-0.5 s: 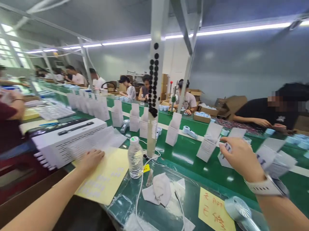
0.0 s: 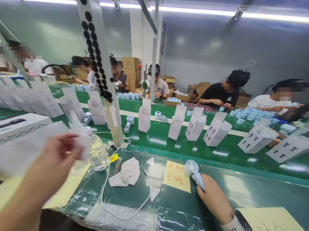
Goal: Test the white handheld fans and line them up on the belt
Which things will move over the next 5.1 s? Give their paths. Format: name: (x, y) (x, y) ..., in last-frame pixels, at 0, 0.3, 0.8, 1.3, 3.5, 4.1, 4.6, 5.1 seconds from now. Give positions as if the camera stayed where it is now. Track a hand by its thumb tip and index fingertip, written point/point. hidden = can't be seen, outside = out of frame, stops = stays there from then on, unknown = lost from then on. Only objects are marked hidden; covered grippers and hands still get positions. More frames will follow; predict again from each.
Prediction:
pale blue-white handheld fan: (195, 174) (191, 175) (183, 183) (188, 183) (146, 184) (158, 112) hidden hidden
bubble wrap pouch: (105, 155) (144, 160) (152, 168) (156, 180) (147, 187) (163, 113) hidden hidden
right hand: (200, 188)/(198, 180) (196, 190)/(193, 175) (188, 195)/(186, 185) (189, 189)/(189, 184) unknown

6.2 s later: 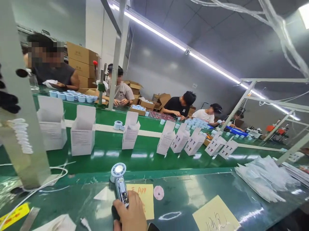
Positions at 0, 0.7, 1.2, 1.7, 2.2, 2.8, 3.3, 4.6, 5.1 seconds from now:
pale blue-white handheld fan: (120, 184) outside hidden hidden hidden hidden outside outside outside
white charging cable: (34, 191) (34, 191) outside hidden hidden hidden hidden hidden hidden
right hand: (118, 226)/(113, 205) outside outside outside outside outside outside outside outside

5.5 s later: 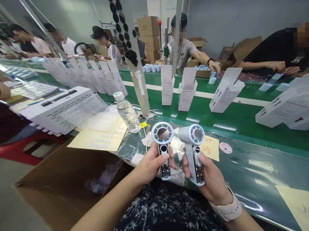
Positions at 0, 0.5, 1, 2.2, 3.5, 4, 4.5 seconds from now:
pale blue-white handheld fan: (164, 148) (165, 151) (173, 159) (180, 157) (161, 179) (132, 128) (106, 142)
pale blue-white handheld fan: (194, 151) (195, 153) (197, 165) (203, 161) (226, 199) (251, 182) (280, 161)
left hand: (169, 155)/(171, 151) (172, 152)/(168, 145) (168, 156)/(171, 146) (177, 161)/(182, 148) (174, 182)/(171, 172) (154, 141)/(150, 128) (146, 148)/(142, 143)
right hand: (198, 151)/(186, 156) (201, 150)/(188, 156) (204, 154)/(188, 154) (205, 148)/(195, 146) (225, 180)/(224, 161) unknown

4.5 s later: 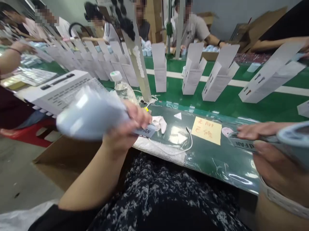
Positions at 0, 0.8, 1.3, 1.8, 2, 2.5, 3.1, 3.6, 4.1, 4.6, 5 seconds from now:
pale blue-white handheld fan: (99, 119) (177, 127) (167, 129) (167, 129) (167, 129) (167, 129) (167, 129) (168, 128) (209, 135) (252, 149) (198, 141)
pale blue-white handheld fan: (282, 142) (238, 151) (219, 146) (181, 142) (174, 141) (173, 138) (142, 143) (136, 127) stops
bubble wrap pouch: hidden hidden hidden (103, 109) (103, 109) (103, 109) (99, 110) (97, 100) (158, 118) (179, 127) (173, 125)
left hand: (142, 127)/(138, 124) (181, 128)/(177, 126) (157, 123)/(160, 118) (113, 131)/(118, 127) (112, 129)/(117, 127) (151, 140)/(148, 143) (109, 116)/(110, 115) (93, 107)/(95, 107) (169, 119)/(170, 123) (192, 141)/(190, 144) (185, 129)/(186, 126)
right hand: (266, 137)/(263, 134) (243, 137)/(211, 138) (220, 131)/(198, 137) (185, 134)/(179, 133) (178, 135)/(172, 136) (178, 134)/(170, 135) (143, 151)/(142, 148) (166, 134)/(174, 117) (212, 139)/(199, 135) (248, 147)/(231, 148) (197, 148)/(193, 140)

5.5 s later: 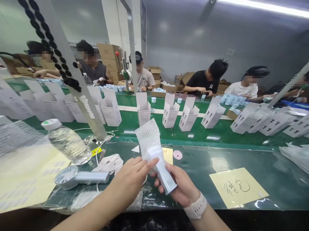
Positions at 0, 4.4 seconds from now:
left hand: (144, 172)/(160, 164) (22, 169)/(19, 176)

